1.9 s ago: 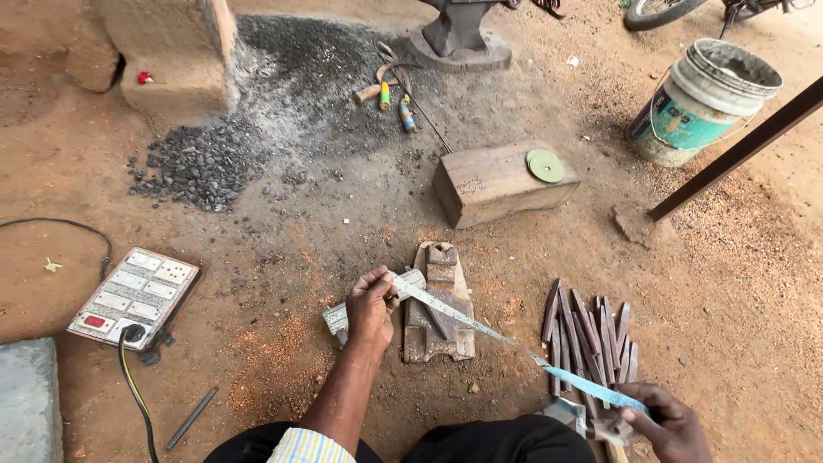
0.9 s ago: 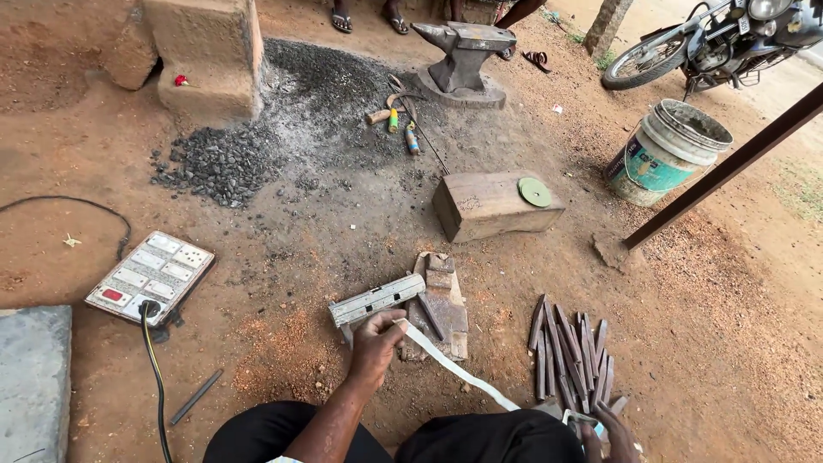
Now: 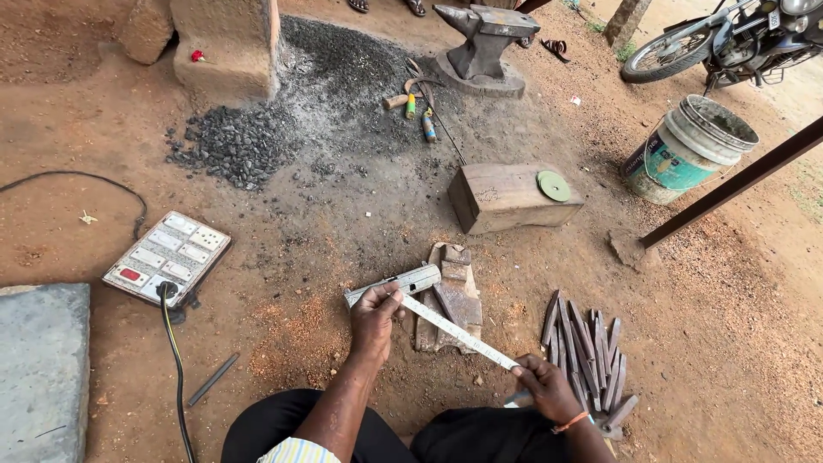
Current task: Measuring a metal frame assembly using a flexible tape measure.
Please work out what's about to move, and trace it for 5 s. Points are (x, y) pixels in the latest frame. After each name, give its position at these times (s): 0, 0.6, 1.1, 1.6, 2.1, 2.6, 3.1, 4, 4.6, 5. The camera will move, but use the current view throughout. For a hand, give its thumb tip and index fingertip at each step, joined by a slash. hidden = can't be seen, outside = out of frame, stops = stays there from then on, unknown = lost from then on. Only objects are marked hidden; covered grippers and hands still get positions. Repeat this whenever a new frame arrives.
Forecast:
white and blue flexible tape measure: (459, 334) (523, 376) (487, 366) (472, 396) (453, 360) (454, 361) (454, 365) stops
left hand: (400, 294)/(399, 288) (387, 296)/(383, 288) (436, 309)/(421, 286) (459, 323)/(443, 303) (440, 331)/(431, 328) (433, 326)/(428, 325) stops
right hand: (516, 370)/(512, 374) (670, 454)/(673, 455) (627, 415)/(638, 396) (457, 341)/(452, 334) (460, 374)/(457, 374) (467, 389)/(467, 394) (465, 389)/(465, 395) (467, 392)/(465, 396) stops

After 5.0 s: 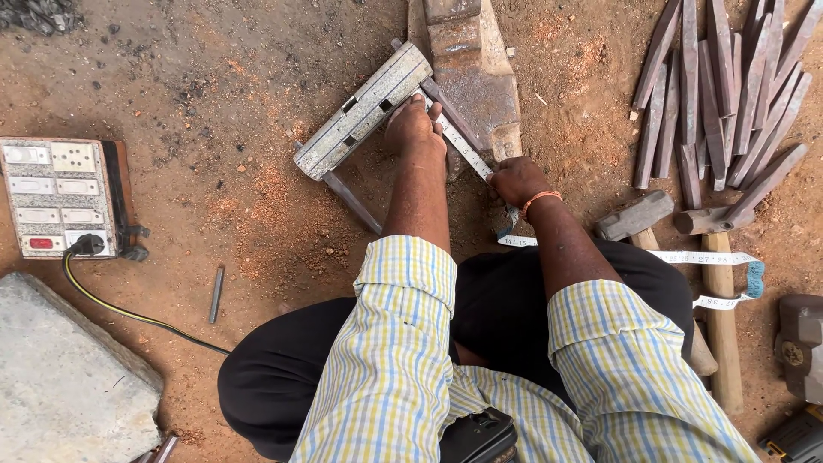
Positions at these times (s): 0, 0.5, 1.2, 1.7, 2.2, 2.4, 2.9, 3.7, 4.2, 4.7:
white and blue flexible tape measure: (469, 153) (463, 162) (360, 219) stops
left hand: (416, 101)/(417, 104) (424, 104)/(422, 104) (330, 192)/(330, 191) (334, 183)/(330, 182) stops
right hand: (490, 177)/(490, 184) (484, 169)/(489, 162) (368, 228)/(371, 229) (380, 238)/(383, 242) stops

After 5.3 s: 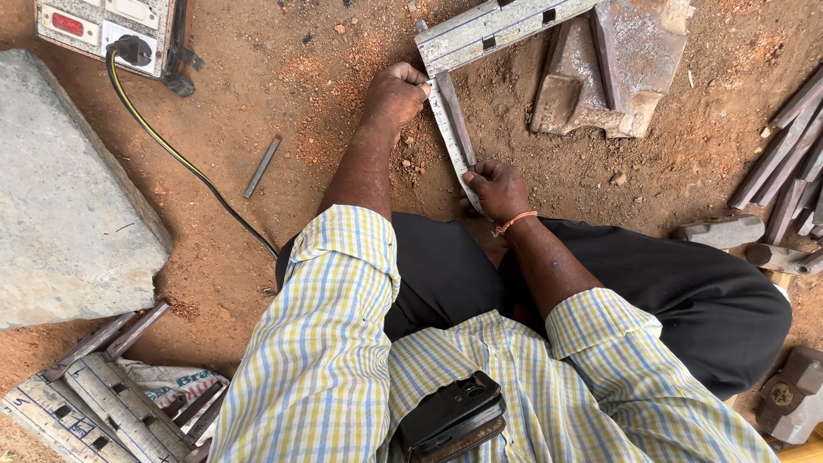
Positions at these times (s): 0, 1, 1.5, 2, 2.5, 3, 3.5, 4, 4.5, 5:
white and blue flexible tape measure: (454, 149) (454, 147) (454, 146) (454, 152) (528, 127) (625, 183) (572, 180) (570, 174) (565, 144) (569, 116)
left hand: (429, 91)/(427, 87) (429, 90)/(426, 85) (428, 87)/(426, 84) (426, 86)/(425, 83) (485, 57)/(488, 56) (618, 83)/(616, 81) (583, 62)/(578, 59) (515, 1)/outside outside outside
right hand: (466, 173)/(465, 177) (465, 172)/(465, 175) (466, 171)/(465, 175) (467, 169)/(466, 168) (537, 139)/(539, 130) (616, 96)/(607, 94) (583, 72)/(582, 75) (595, 74)/(593, 81) (591, 54)/(588, 61) (602, 5)/(599, 14)

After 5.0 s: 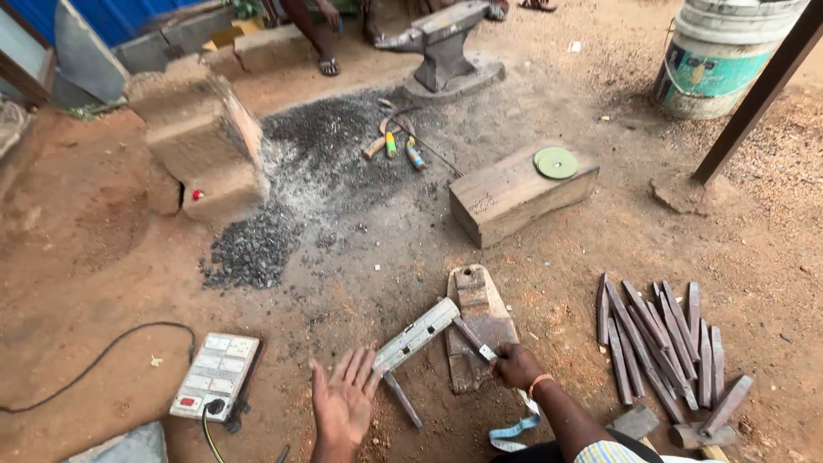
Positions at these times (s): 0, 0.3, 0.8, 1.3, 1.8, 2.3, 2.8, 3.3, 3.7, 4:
left hand: (308, 363)/(350, 353) (308, 378)/(342, 378) (304, 389)/(344, 375) (312, 380)/(349, 374) (325, 375)/(402, 340) (337, 391)/(377, 383) (341, 389)/(378, 382) (338, 384)/(376, 378) (314, 334)/(371, 307) (358, 411)/(405, 401)

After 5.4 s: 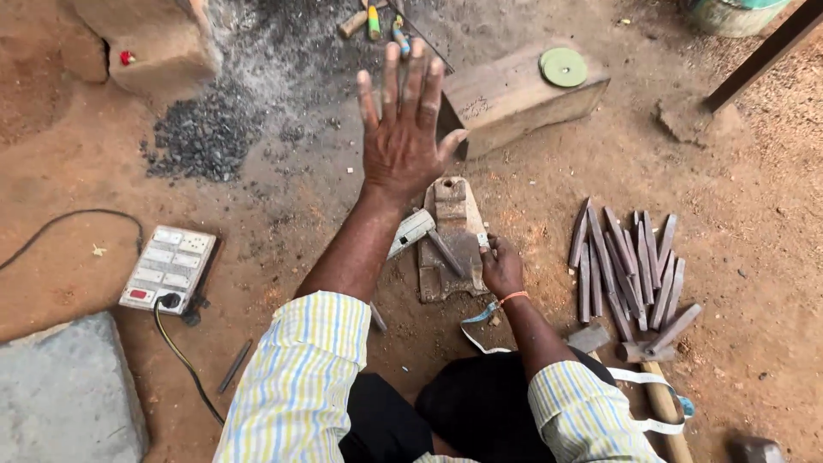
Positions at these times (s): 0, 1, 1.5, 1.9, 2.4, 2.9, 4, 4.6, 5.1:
white and blue flexible tape measure: (478, 318) (483, 360) (480, 364) (482, 347) (488, 360) (466, 309) (460, 312) (466, 316) (466, 315)
left hand: (461, 136)/(426, 68) (524, 301)/(518, 264) (475, 299)/(471, 288) (409, 194)/(389, 165) (450, 306)/(449, 303) (439, 280)/(438, 280) (426, 272)/(427, 277) stops
right hand: (482, 251)/(486, 248) (465, 285)/(483, 264) (448, 315)/(438, 315) (459, 303)/(461, 301) (455, 310)/(454, 314) (479, 321)/(477, 322) (475, 326)/(479, 330) stops

